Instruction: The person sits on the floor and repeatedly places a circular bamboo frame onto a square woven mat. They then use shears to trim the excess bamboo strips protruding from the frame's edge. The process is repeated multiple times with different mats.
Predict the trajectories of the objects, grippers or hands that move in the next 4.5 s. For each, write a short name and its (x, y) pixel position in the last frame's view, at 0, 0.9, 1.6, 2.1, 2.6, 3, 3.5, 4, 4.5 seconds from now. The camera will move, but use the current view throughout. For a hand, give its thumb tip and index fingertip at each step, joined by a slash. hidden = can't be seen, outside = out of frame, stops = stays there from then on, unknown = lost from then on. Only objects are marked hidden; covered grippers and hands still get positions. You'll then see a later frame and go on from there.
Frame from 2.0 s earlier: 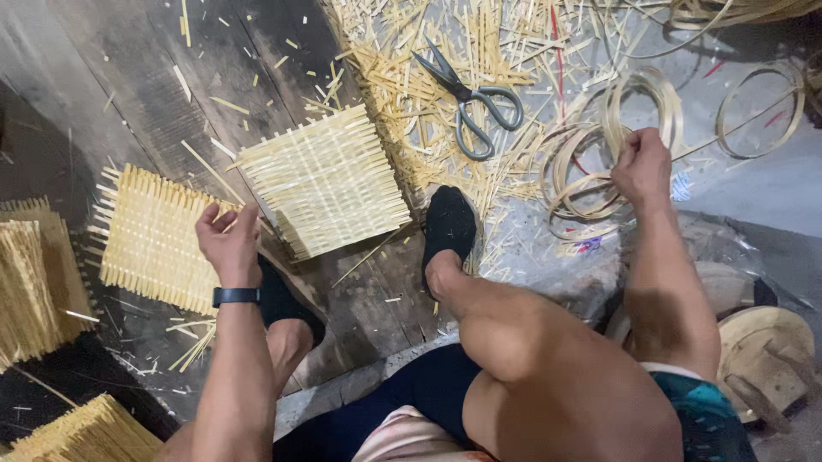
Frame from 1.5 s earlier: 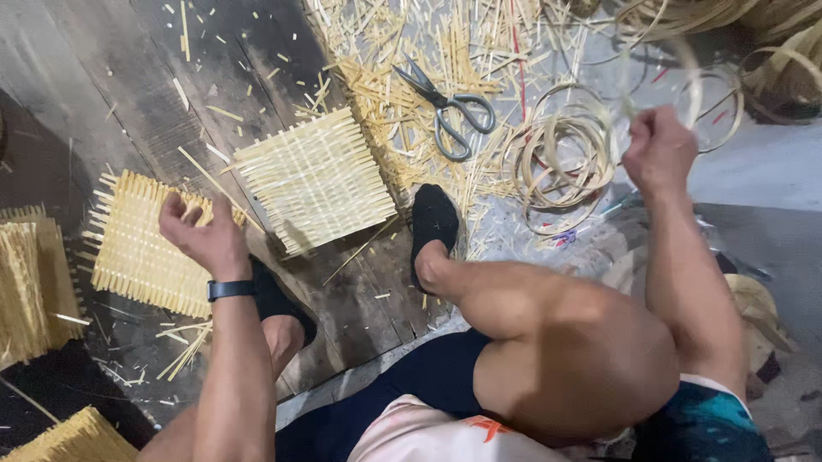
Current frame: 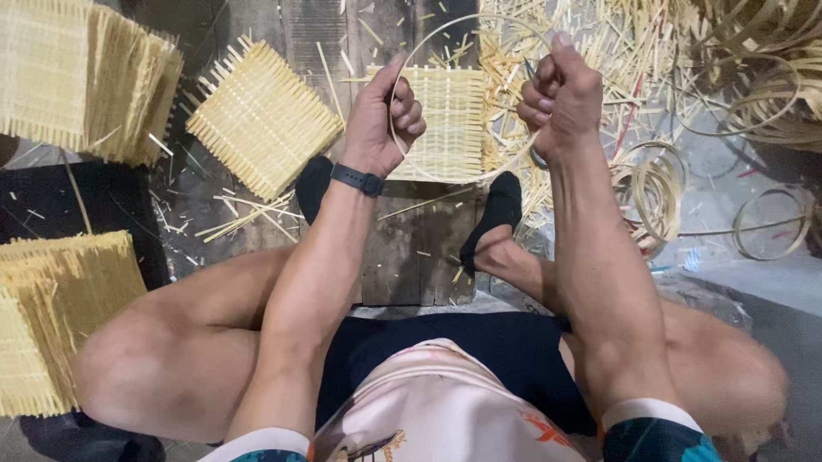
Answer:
woven bamboo mat: (437, 123) (437, 123) (437, 123) (440, 102) (438, 95) (425, 120) (420, 126) (422, 127) (433, 111)
thin bamboo hoop: (473, 98) (425, 119) (426, 123) (433, 121) (430, 116) (425, 126) (419, 131) (421, 127) (433, 113)
left hand: (395, 57)/(396, 92) (380, 119)/(372, 111) (379, 122)/(373, 118) (410, 86)/(409, 72) (417, 72)/(418, 72) (419, 78)/(416, 81) (418, 78)/(410, 85) (380, 116)/(376, 127) (408, 98)/(392, 78)
right hand: (562, 38)/(553, 81) (472, 114)/(477, 111) (470, 117)/(476, 115) (407, 171)/(415, 114) (415, 149)/(413, 117) (433, 72)/(433, 81) (440, 73)/(444, 99) (377, 79)/(401, 81) (566, 69)/(585, 49)

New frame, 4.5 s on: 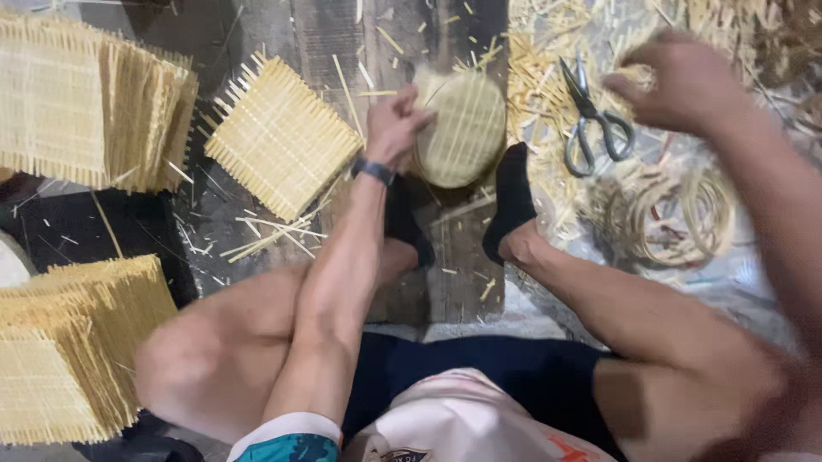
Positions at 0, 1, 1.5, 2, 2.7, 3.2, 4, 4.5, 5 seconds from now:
large metal shears: (591, 117) (591, 117) (574, 121) (536, 147) (535, 137) (528, 136) (523, 138) (532, 139) (521, 136)
woven bamboo mat: (459, 127) (468, 149) (469, 147) (470, 128) (469, 134) (467, 132) (466, 136) (467, 140) (469, 150)
thin bamboo hoop: (459, 127) (470, 145) (469, 145) (470, 126) (469, 133) (468, 133) (466, 137) (467, 141) (469, 151)
round dark wooden mold: (456, 187) (470, 144) (470, 144) (471, 124) (470, 131) (470, 132) (468, 138) (468, 143) (469, 155)
left hand: (432, 113)/(415, 91) (387, 150)/(389, 137) (493, 172)/(461, 115) (498, 142)/(453, 93) (489, 158)/(460, 99) (492, 167)/(464, 103) (484, 173)/(470, 105) (483, 179)/(477, 112) (460, 194)/(495, 135)
right hand: (607, 82)/(630, 57) (451, 167)/(448, 119) (569, 166)/(602, 134) (531, 163)/(559, 156) (542, 151)/(561, 159) (541, 152)/(559, 142) (540, 153)/(556, 144) (538, 148)/(560, 146) (530, 157)/(557, 141)

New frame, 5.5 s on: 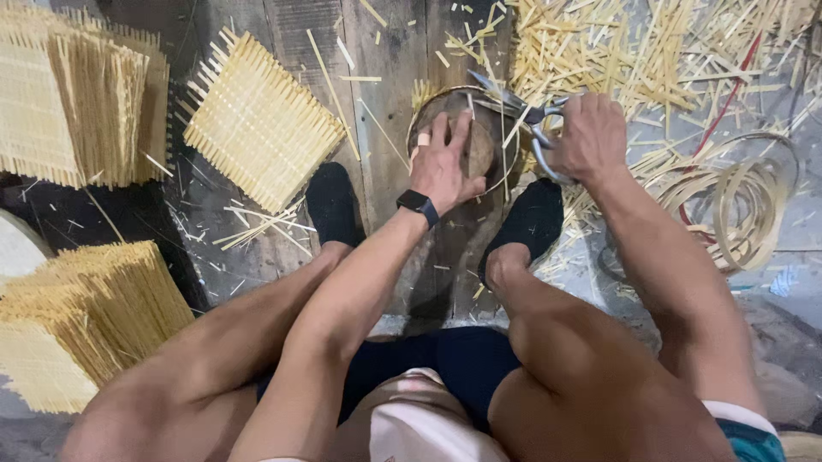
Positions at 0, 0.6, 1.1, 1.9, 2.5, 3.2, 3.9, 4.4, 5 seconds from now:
large metal shears: (533, 117) (543, 123) (542, 127) (556, 115) (626, 92) (616, 93) stops
woven bamboo mat: (462, 141) hidden hidden hidden hidden hidden hidden hidden (489, 136)
thin bamboo hoop: (464, 142) (458, 140) (462, 147) (458, 145) (463, 147) (465, 155) (469, 156) (467, 133) (489, 136)
round dark wooden mold: (465, 144) (458, 141) (463, 147) (459, 145) (463, 145) (463, 159) (467, 158) (464, 134) (496, 152)
left hand: (479, 185)/(465, 108) (484, 182)/(451, 106) (485, 179)/(464, 108) (467, 187)/(480, 115) (476, 157)/(442, 110) (452, 111)/(449, 104) (424, 165)/(422, 162) (445, 173)/(446, 181) (462, 175)/(453, 142)
right hand: (546, 135)/(578, 122) (564, 135)/(584, 131) (550, 147)/(586, 138) (559, 136)/(589, 137) (595, 128)/(657, 108) (510, 129)/(516, 128) (516, 162)/(519, 162) (506, 161)/(510, 169) (495, 151)/(496, 144)

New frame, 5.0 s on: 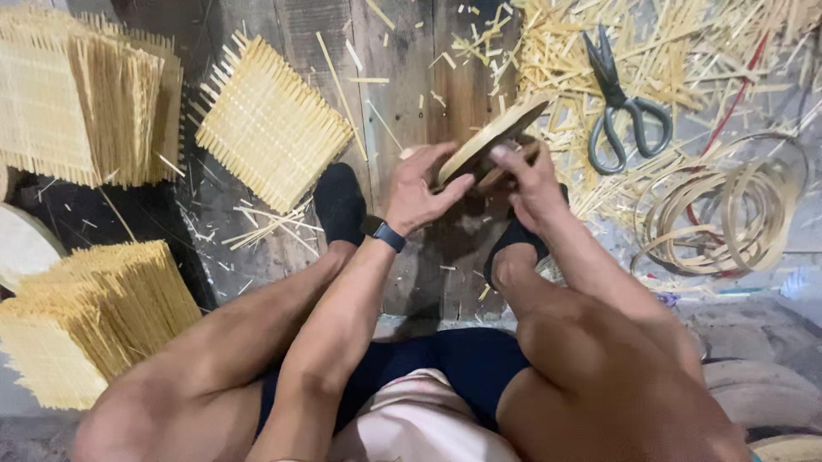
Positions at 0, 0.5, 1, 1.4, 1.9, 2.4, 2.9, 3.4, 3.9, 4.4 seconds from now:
woven bamboo mat: (492, 136) (466, 128) (414, 92) hidden hidden hidden hidden hidden hidden hidden
thin bamboo hoop: (492, 136) (466, 128) (414, 92) hidden hidden hidden hidden hidden hidden hidden
round dark wooden mold: (498, 151) (494, 153) (558, 157) (501, 150) (455, 118) (451, 116) (451, 116) (451, 116) hidden hidden
woven bamboo mat: (274, 123) (274, 123) (274, 123) (274, 123) (260, 112) (265, 117) (245, 72) (243, 69) (450, 99) (462, 106)
woven bamboo mat: hidden hidden hidden hidden hidden hidden (290, 154) (294, 135) (297, 91) (297, 91)
left hand: (464, 174)/(456, 140) (442, 107)/(446, 119) (385, 130)/(388, 146) (472, 138)/(475, 161) (315, 153)/(275, 110) (264, 146)/(240, 153) (219, 92)/(207, 93) (203, 88)/(192, 93) (403, 113)/(395, 107) (411, 119)/(403, 119)
right hand: (498, 150)/(498, 144) (499, 170)/(512, 136) (581, 169)/(573, 140) (535, 155)/(505, 141) (498, 142)/(492, 151) (499, 147)/(493, 158) (506, 145)/(499, 151) (518, 140)/(508, 146) (513, 114)/(528, 96) (510, 121)/(519, 110)

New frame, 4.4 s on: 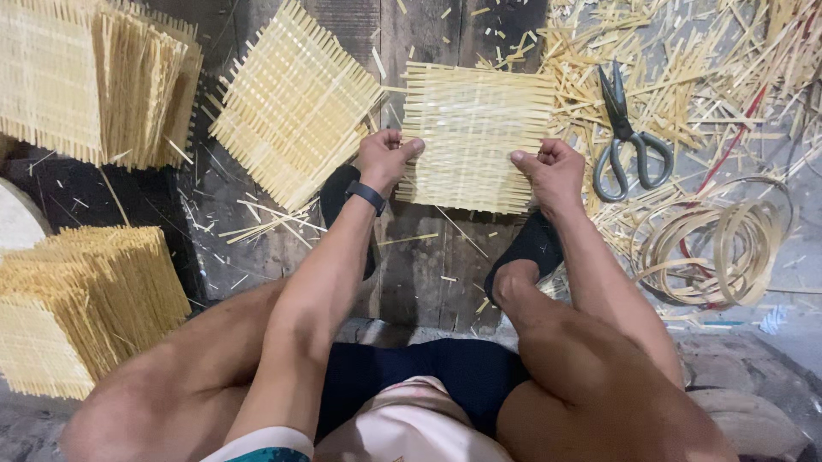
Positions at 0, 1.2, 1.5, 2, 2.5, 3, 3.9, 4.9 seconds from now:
woven bamboo mat: (474, 137) (481, 158) stops
thin bamboo hoop: hidden hidden (781, 257) outside outside (645, 295) (585, 215) (488, 179)
left hand: (420, 144)/(412, 143) (462, 197)/(465, 204) (519, 254)/(516, 258) (545, 258)/(544, 258) (556, 262)/(559, 259) (587, 258)/(612, 260) (476, 173)/(504, 186) (421, 123)/(431, 139)
right hand: (516, 155)/(525, 146) (717, 173)/(735, 172) (751, 254)/(757, 255) outside outside (793, 409)/outside (765, 268)/(710, 217) (568, 179)/(566, 176)

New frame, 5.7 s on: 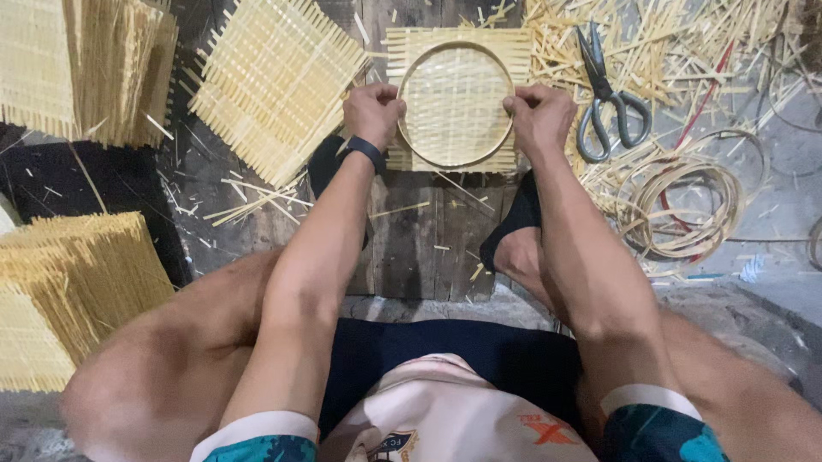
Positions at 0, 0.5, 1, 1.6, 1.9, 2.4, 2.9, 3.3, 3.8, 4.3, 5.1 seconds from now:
large metal shears: (604, 95) (604, 95) (604, 95) (604, 95) (604, 95) (604, 95) (604, 95) (604, 95) (604, 95) (604, 95) (580, 130)
round dark wooden mold: hidden hidden hidden hidden hidden (459, 176) (459, 176) (455, 183) (489, 136) (462, 124) (464, 130)
woven bamboo mat: (456, 101) (456, 101) (456, 101) (475, 73) (456, 93) (453, 99) (459, 110) (456, 120) (485, 204) (460, 130) (464, 129)
thin bamboo hoop: (456, 104) (459, 111) (459, 115) (463, 99) (460, 105) (451, 113) (457, 118) (456, 119) (457, 122) (460, 127) (461, 134)
left hand: (402, 103)/(398, 93) (404, 108)/(396, 99) (406, 110)/(398, 107) (461, 44)/(461, 35) (457, 45)/(456, 41) (445, 57)/(443, 49) (415, 84)/(409, 88) (417, 102)/(413, 104) (458, 174)/(468, 166) (379, 128)/(379, 111) (467, 177)/(476, 105)
right hand: (511, 99)/(518, 89) (512, 102)/(519, 95) (511, 104)/(517, 99) (428, 170)/(430, 113) (461, 87)/(462, 63) (475, 32)/(469, 39) (423, 53)/(449, 57) (567, 25)/(571, 25) (572, 148)/(578, 132) (438, 158)/(435, 95) (577, 164)/(606, 145)

